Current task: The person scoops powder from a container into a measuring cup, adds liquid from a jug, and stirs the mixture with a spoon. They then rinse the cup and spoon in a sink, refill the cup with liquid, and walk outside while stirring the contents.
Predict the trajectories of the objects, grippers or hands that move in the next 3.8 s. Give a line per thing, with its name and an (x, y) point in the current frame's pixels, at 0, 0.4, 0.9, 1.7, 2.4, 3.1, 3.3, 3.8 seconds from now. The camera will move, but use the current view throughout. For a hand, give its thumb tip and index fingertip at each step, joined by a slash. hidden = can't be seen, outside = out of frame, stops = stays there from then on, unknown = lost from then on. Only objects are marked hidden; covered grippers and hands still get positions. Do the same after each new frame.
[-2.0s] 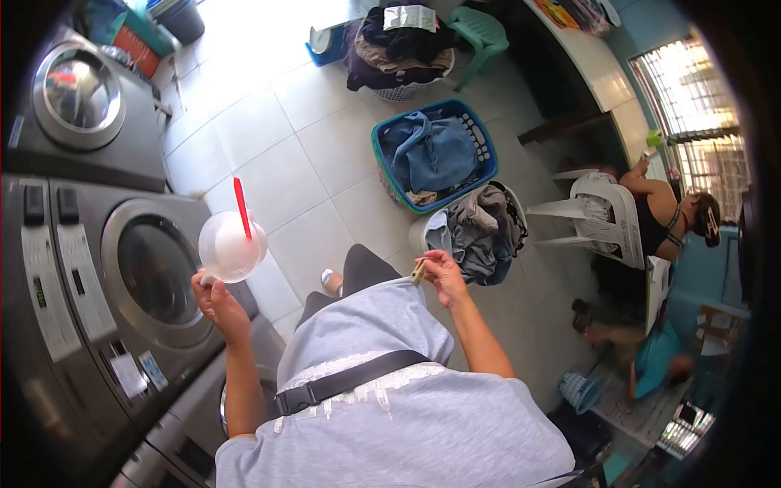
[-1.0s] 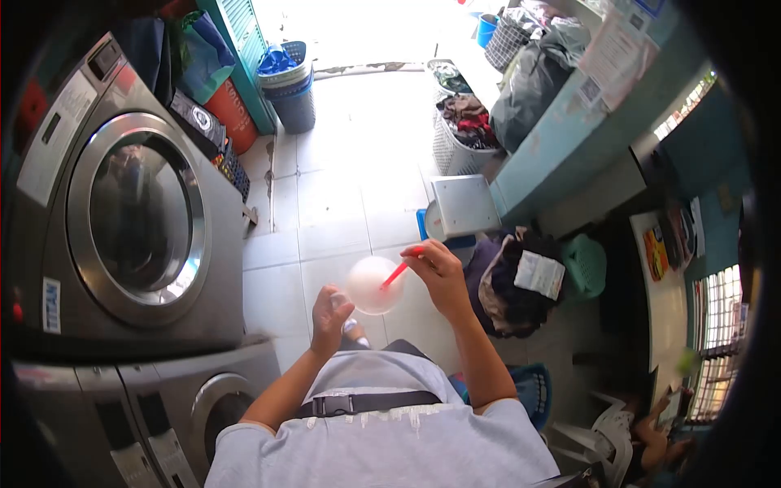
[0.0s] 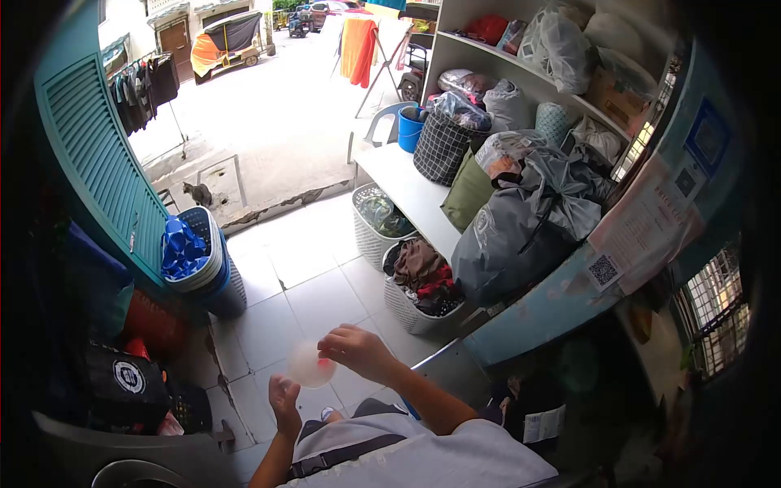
translucent plastic measuring cup: (311, 362) (307, 259) (327, 168) (362, 123) (353, 115) (291, 106) (290, 101) (295, 86)
red plastic spoon: (323, 359) (315, 245) (340, 165) (370, 119) (360, 111) (298, 102) (296, 96) (300, 82)
small tan snack piece: hidden hidden (369, 188) (492, 85) hidden hidden hidden hidden
left hand: (296, 386)/(290, 382) (291, 273)/(286, 267) (313, 173)/(311, 171) (350, 122)/(349, 122) (343, 116)/(341, 115) (283, 109)/(280, 108) (283, 104)/(280, 104) (289, 88)/(287, 89)
right hand: (324, 355)/(325, 348) (313, 247)/(313, 236) (372, 183)/(373, 182) (490, 86)/(493, 84) (407, 62)/(407, 61) (301, 52)/(306, 53) (303, 58)/(306, 56) (301, 41)/(301, 40)

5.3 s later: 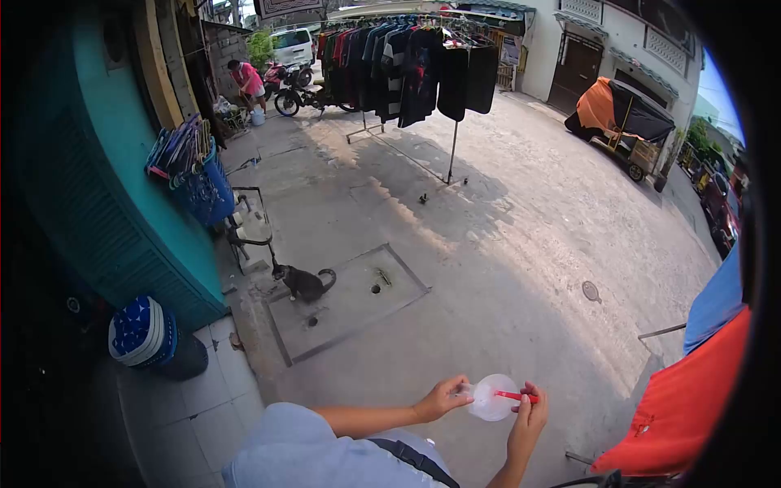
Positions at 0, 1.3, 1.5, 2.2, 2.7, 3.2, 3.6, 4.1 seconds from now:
translucent plastic measuring cup: (494, 398) (527, 280) (542, 275) (596, 256) (611, 239) (630, 233) (647, 231) (665, 226)
red plastic spoon: (514, 395) (542, 276) (555, 265) (608, 255) (625, 231) (643, 226) (658, 223) (673, 221)
left hand: (471, 399)/(465, 394) (514, 285)/(509, 284) (530, 278)/(525, 277) (588, 258)/(583, 259) (604, 236)/(600, 236) (624, 228)/(622, 226) (641, 225)/(640, 224) (661, 221)/(660, 220)
right hand: (525, 397)/(526, 389) (549, 274)/(549, 271) (562, 266)/(562, 264) (612, 254)/(612, 252) (628, 233)/(628, 232) (644, 228)/(644, 227) (658, 224)/(658, 224) (673, 222)/(674, 222)

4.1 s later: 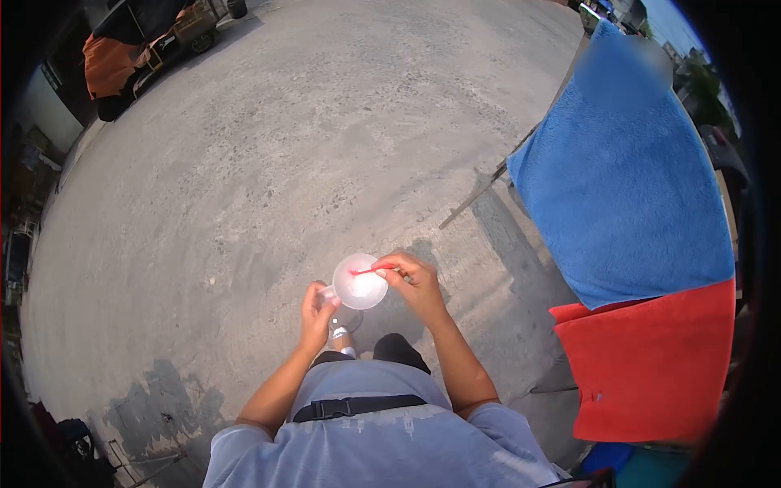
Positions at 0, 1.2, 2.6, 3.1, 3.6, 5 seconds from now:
translucent plastic measuring cup: (360, 281) (487, 61) (576, 66) (599, 80) (623, 97) (665, 141)
red plastic spoon: (372, 268) (502, 48) (585, 60) (607, 77) (628, 100) (671, 138)
left hand: (337, 299)/(330, 295) (473, 59)/(470, 59) (568, 60)/(568, 61) (593, 74)/(592, 75) (619, 92)/(617, 91) (661, 135)/(661, 136)
right hand: (383, 273)/(382, 268) (505, 49)/(505, 49) (586, 60)/(586, 61) (610, 79)/(610, 80) (631, 102)/(631, 102) (672, 139)/(672, 140)

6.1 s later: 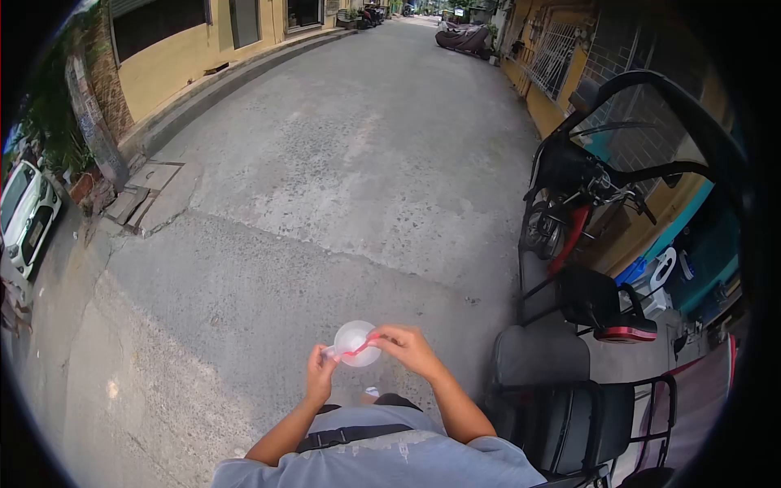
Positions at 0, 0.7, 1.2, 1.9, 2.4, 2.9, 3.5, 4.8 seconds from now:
translucent plastic measuring cup: (358, 343) (349, 171) (351, 119) (390, 89) (410, 80) (427, 74) (434, 67) (431, 61)
red plastic spoon: (362, 346) (358, 150) (362, 105) (394, 79) (415, 72) (434, 66) (438, 62) (434, 54)
left hand: (337, 357)/(333, 354) (336, 178)/(332, 179) (343, 123)/(340, 124) (382, 90)/(381, 90) (403, 80)/(401, 80) (422, 73)/(420, 74) (429, 67)/(428, 67) (431, 62)/(430, 63)
right hand: (376, 342)/(375, 338) (363, 150)/(365, 149) (364, 104)/(365, 104) (398, 79)/(398, 78) (418, 71)/(419, 72) (435, 66)/(436, 66) (440, 61)/(440, 61) (434, 54)/(433, 53)

